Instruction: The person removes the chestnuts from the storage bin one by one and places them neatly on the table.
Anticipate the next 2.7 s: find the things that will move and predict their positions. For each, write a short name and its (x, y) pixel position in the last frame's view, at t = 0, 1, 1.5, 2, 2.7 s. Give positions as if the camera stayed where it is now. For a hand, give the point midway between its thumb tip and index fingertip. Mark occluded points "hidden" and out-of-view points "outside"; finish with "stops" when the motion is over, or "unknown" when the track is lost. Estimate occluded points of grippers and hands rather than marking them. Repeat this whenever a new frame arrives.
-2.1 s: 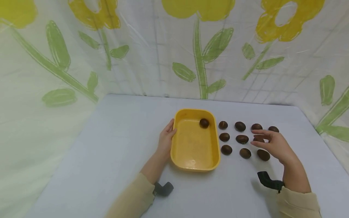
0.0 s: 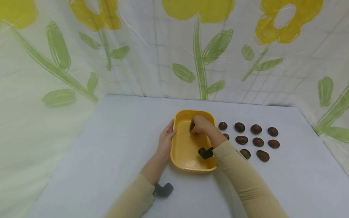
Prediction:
brown chestnut: (193, 127) (223, 121) (258, 132) (281, 151) (279, 156)
right hand: (189, 130) (219, 121) (254, 131) (274, 151) (275, 155)

